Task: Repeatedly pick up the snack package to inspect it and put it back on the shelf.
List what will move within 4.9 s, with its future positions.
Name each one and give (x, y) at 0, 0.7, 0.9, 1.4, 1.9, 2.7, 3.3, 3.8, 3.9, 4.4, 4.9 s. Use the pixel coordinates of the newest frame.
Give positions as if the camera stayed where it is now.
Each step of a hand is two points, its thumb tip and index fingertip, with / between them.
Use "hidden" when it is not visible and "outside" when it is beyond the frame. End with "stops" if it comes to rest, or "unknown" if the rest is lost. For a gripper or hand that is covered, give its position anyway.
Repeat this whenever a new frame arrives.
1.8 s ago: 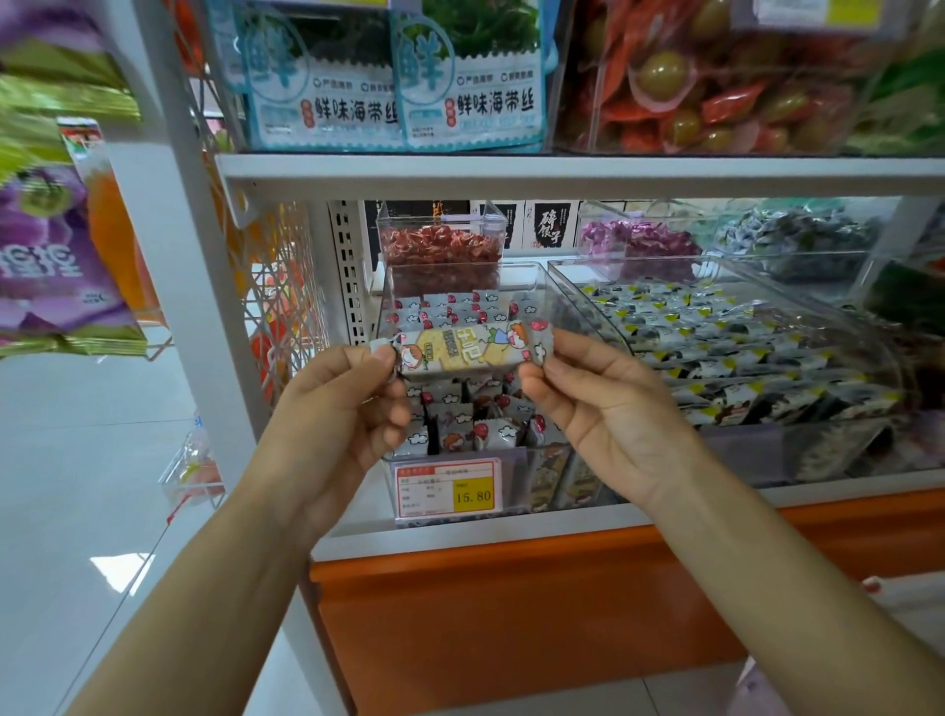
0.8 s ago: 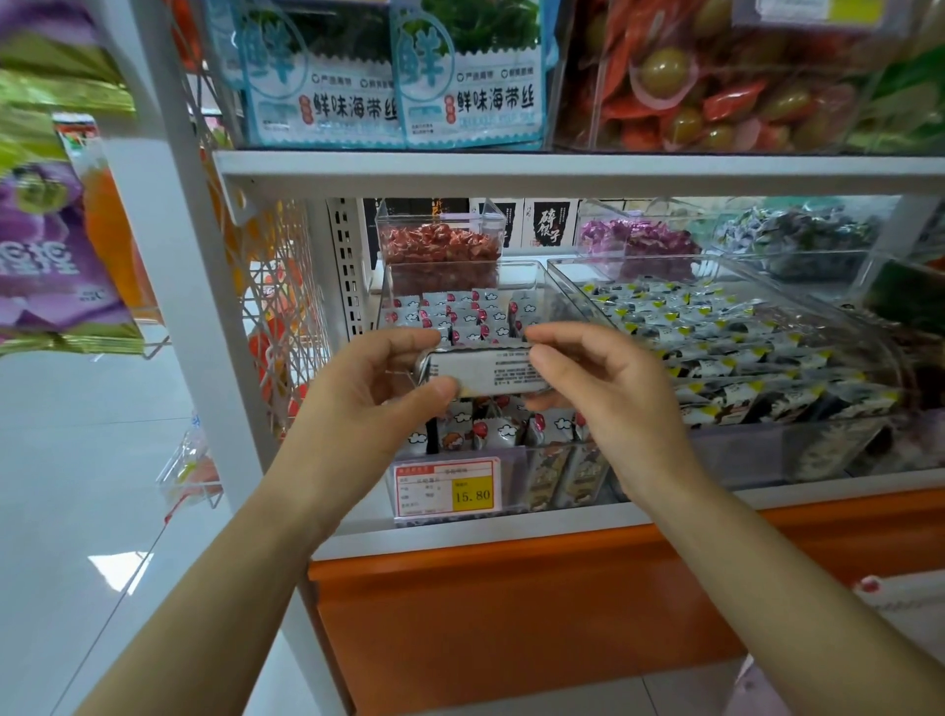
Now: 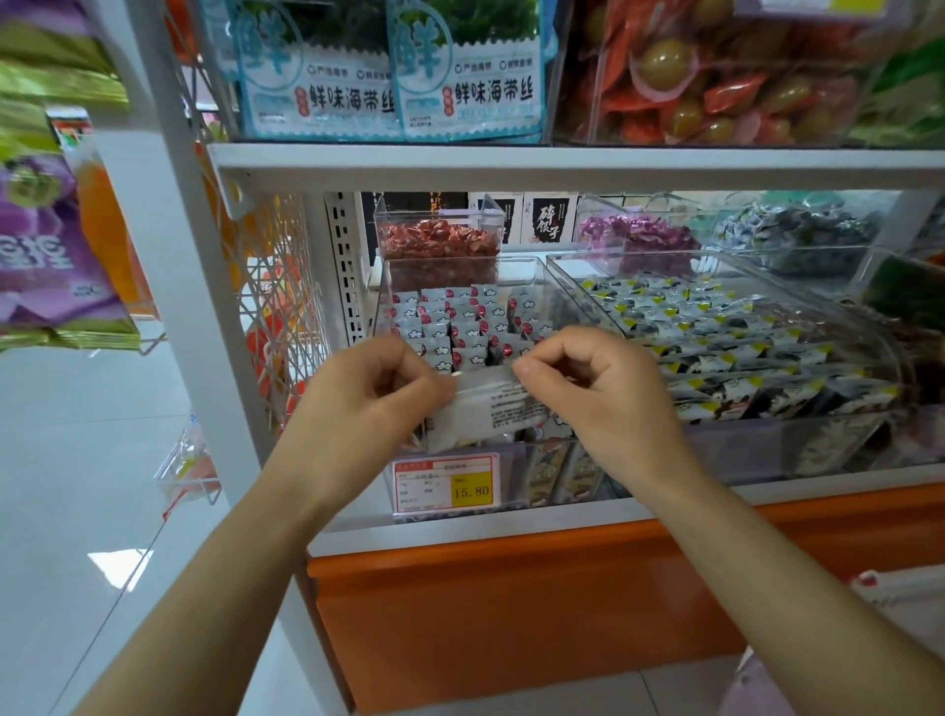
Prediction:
small cartoon-printed snack package: (484, 409) (478, 357) (484, 352) (513, 350) (473, 365) (452, 379) hidden hidden hidden hidden hidden
left hand: (452, 376)/(441, 398) (437, 356)/(452, 338) (441, 352)/(429, 308) (452, 413)/(438, 409) (434, 404)/(424, 411) (426, 416)/(436, 407) (386, 390)/(409, 369) (414, 362)/(402, 310) (426, 352)/(405, 299) (410, 331)/(414, 344) (428, 372)/(447, 338)
right hand: (514, 363)/(512, 378) (495, 367)/(503, 304) (512, 344)/(519, 296) (517, 320)/(539, 298) (460, 345)/(477, 295) (427, 385)/(442, 348) (426, 373)/(429, 357) (517, 283)/(517, 294) (540, 293)/(535, 302) (538, 353)/(529, 326) (555, 347)/(549, 325)

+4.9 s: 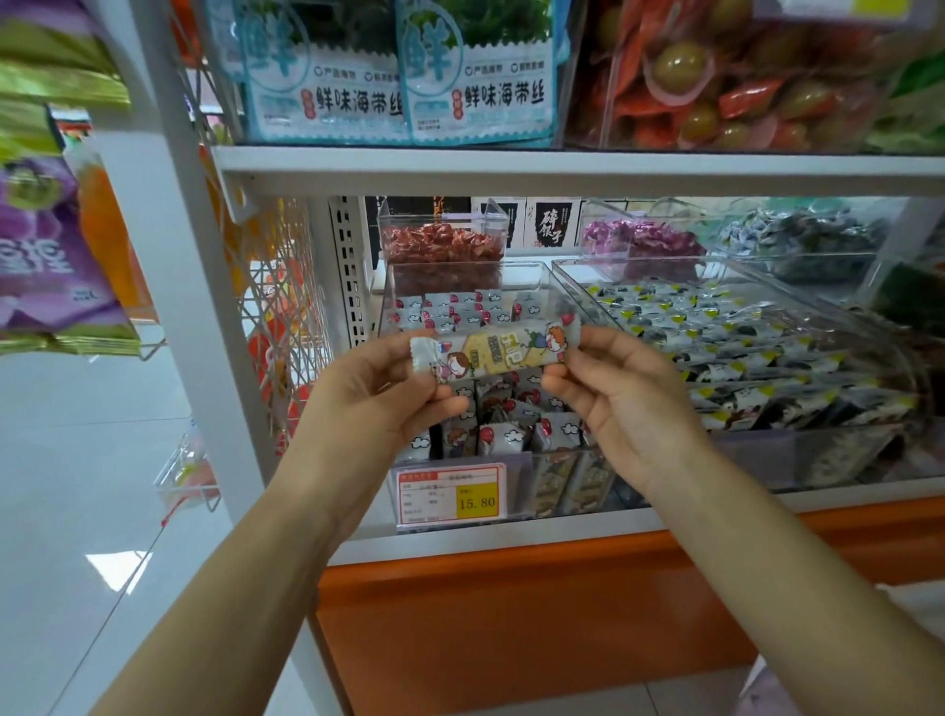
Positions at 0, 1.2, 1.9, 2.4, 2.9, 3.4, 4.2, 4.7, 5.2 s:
small cartoon-printed snack package: (495, 350) (508, 389) (489, 402) (490, 394) (483, 333) (530, 336) hidden hidden hidden
small cartoon-printed snack package: hidden hidden hidden hidden hidden hidden hidden (444, 356) (514, 348)
left hand: (434, 380)/(454, 346) (486, 369)/(457, 366) (463, 379)/(459, 378) (451, 378)/(456, 347) (436, 322)/(424, 293) (468, 413)/(473, 392) (423, 395)/(436, 384) (393, 374)/(414, 359) (452, 353)/(458, 333)
right hand: (563, 355)/(558, 333) (540, 345)/(544, 363) (520, 355)/(520, 369) (528, 368)/(527, 377) (523, 342)/(524, 298) (558, 318)/(566, 324) (447, 371)/(433, 381) (431, 322)/(437, 325) (580, 325)/(570, 333)

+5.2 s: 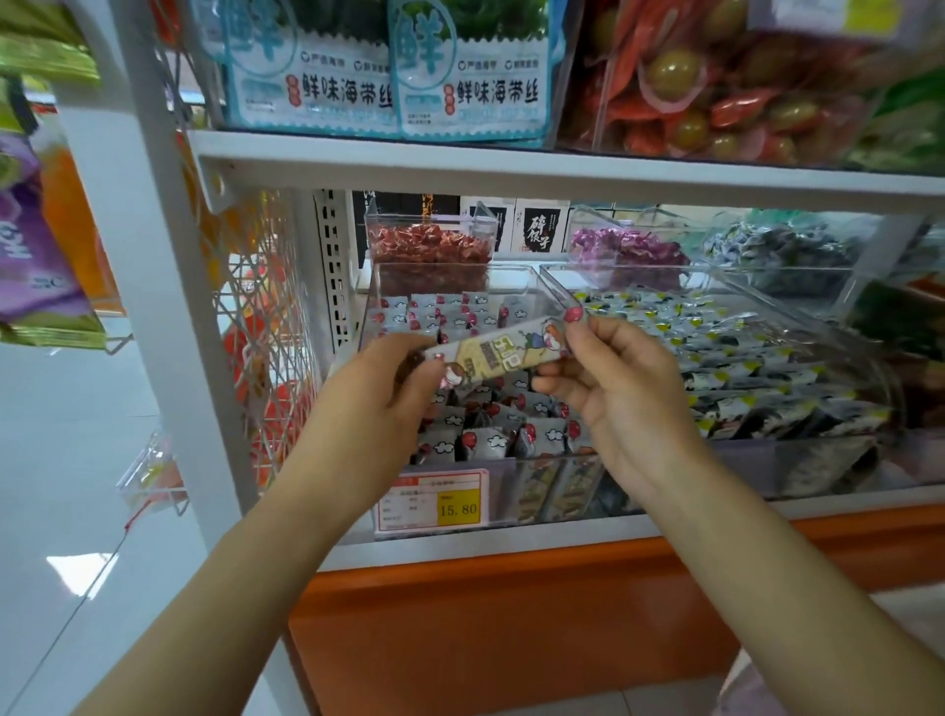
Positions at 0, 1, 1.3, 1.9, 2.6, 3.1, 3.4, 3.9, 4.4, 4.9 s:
small cartoon-printed snack package: (501, 351) (493, 373) (507, 383) (497, 399) (545, 329) (456, 334) hidden hidden hidden hidden
small cartoon-printed snack package: hidden hidden hidden hidden hidden hidden hidden hidden (476, 310) (498, 353)
left hand: (437, 354)/(444, 334) (449, 367)/(450, 327) (473, 380)/(477, 348) (462, 367)/(459, 388) (468, 382)/(470, 350) (455, 425)/(459, 406) (438, 415)/(441, 376) (412, 401)/(407, 370) (410, 356)/(401, 304) (440, 364)/(438, 351)
right hand: (568, 330)/(557, 337) (530, 356)/(525, 341) (541, 346)/(545, 366) (521, 359)/(525, 370) (567, 320)/(586, 307) (446, 313)/(462, 285) (413, 361)/(418, 349) (417, 348)/(418, 347) (527, 268)/(526, 276) (563, 346)/(562, 341)

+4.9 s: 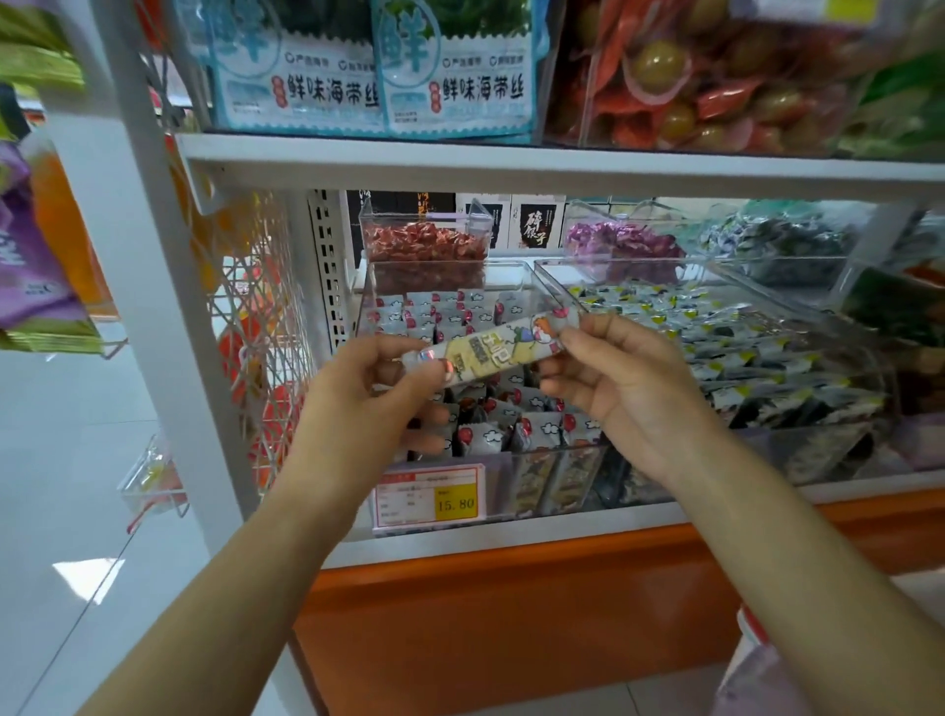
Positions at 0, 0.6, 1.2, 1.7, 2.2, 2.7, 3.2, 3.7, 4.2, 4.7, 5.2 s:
small cartoon-printed snack package: (492, 348) (496, 340) (493, 363) (502, 381) (481, 408) (491, 385) (522, 310) (427, 318) hidden hidden hidden
small cartoon-printed snack package: hidden hidden hidden hidden hidden hidden hidden hidden hidden (497, 317) (503, 335)
left hand: (434, 360)/(432, 348) (429, 366)/(438, 337) (455, 366)/(456, 320) (473, 379)/(474, 356) (449, 373)/(444, 394) (458, 375)/(469, 349) (415, 321)/(403, 290) (431, 377)/(416, 343) (437, 381)/(421, 354) (431, 348)/(412, 288) (422, 336)/(452, 361)
right hand: (556, 340)/(554, 335) (572, 327)/(570, 336) (532, 349)/(522, 326) (529, 341)/(533, 351) (508, 358)/(507, 365) (535, 348)/(518, 365) (543, 295)/(562, 273) (404, 325)/(415, 313) (409, 333)/(412, 330) (548, 285)/(541, 293) (573, 332)/(560, 314)

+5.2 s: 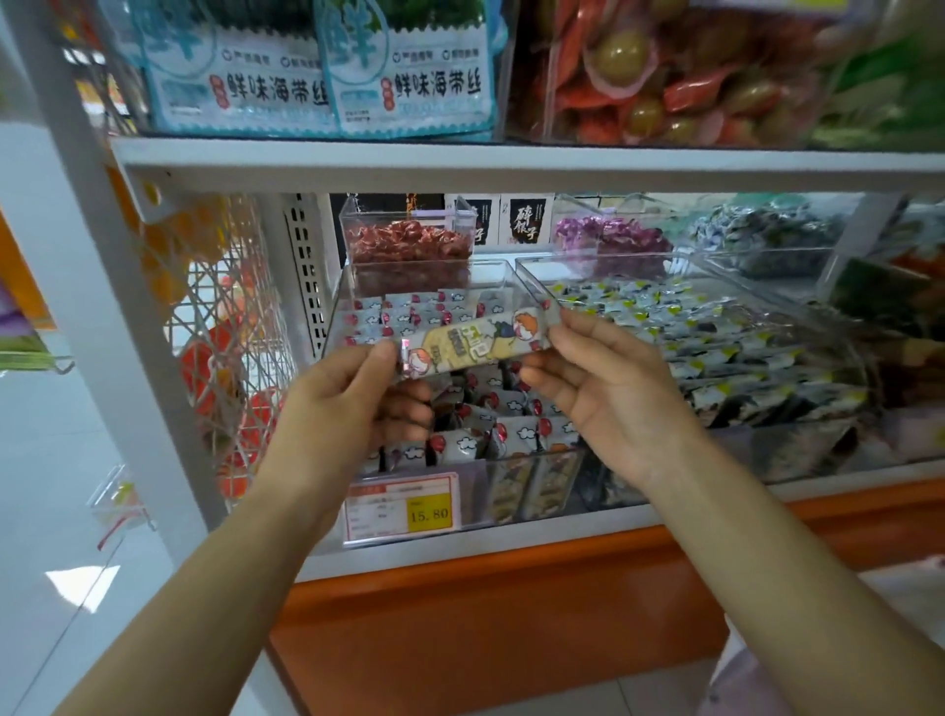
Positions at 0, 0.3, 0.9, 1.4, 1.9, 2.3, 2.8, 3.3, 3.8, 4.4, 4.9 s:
small cartoon-printed snack package: (472, 340) (469, 338) (472, 368) (479, 392) (461, 408) (485, 405) (461, 361) (442, 295) hidden hidden hidden
small cartoon-printed snack package: hidden hidden hidden hidden hidden hidden hidden hidden hidden (403, 304) (474, 341)
left hand: (388, 343)/(421, 367) (384, 342)/(392, 367) (423, 359)/(416, 334) (451, 378)/(437, 371) (425, 369)/(423, 397) (446, 394)/(441, 372) (407, 344)/(416, 338) (395, 359)/(372, 317) (396, 368)/(382, 345) (393, 367)/(384, 343) (415, 346)/(390, 293)
right hand: (545, 335)/(532, 317) (550, 343)/(538, 311) (525, 347)/(515, 323) (521, 347)/(519, 360) (509, 355)/(505, 361) (527, 372)/(521, 383) (501, 373)/(499, 320) (445, 268)/(458, 270) (392, 304)/(394, 319) (404, 273)/(401, 280) (542, 306)/(532, 314)

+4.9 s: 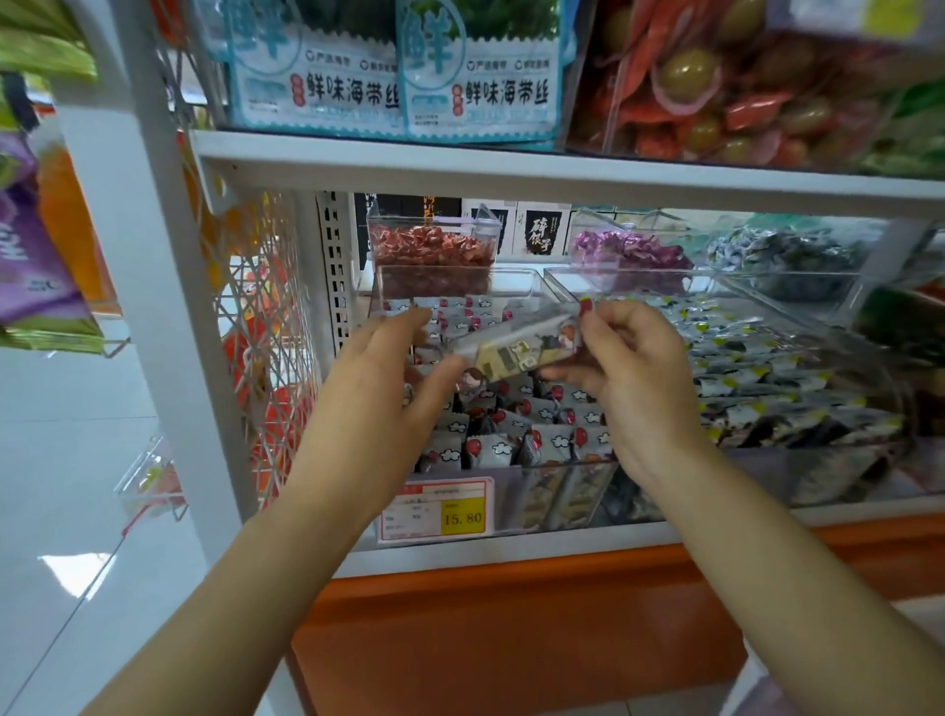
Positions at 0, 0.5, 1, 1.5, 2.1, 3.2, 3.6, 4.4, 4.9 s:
small cartoon-printed snack package: (517, 347) (517, 351) (523, 357) (529, 397) (520, 396) (556, 314) (533, 294) hidden hidden
left hand: (461, 348)/(436, 295) (458, 351)/(464, 348) (470, 353)/(487, 354) (493, 379)/(490, 370) (484, 364)/(490, 373) (471, 342)/(441, 350) (476, 354)/(449, 366) (427, 370)/(404, 347) (431, 367)/(412, 381)
right hand: (584, 316)/(575, 323) (583, 344)/(579, 339) (585, 338)/(579, 345) (559, 348)/(553, 373) (558, 349)/(546, 367) (569, 293)/(587, 303) (538, 275)/(556, 270) (438, 312)/(418, 315) (418, 309)/(420, 308)

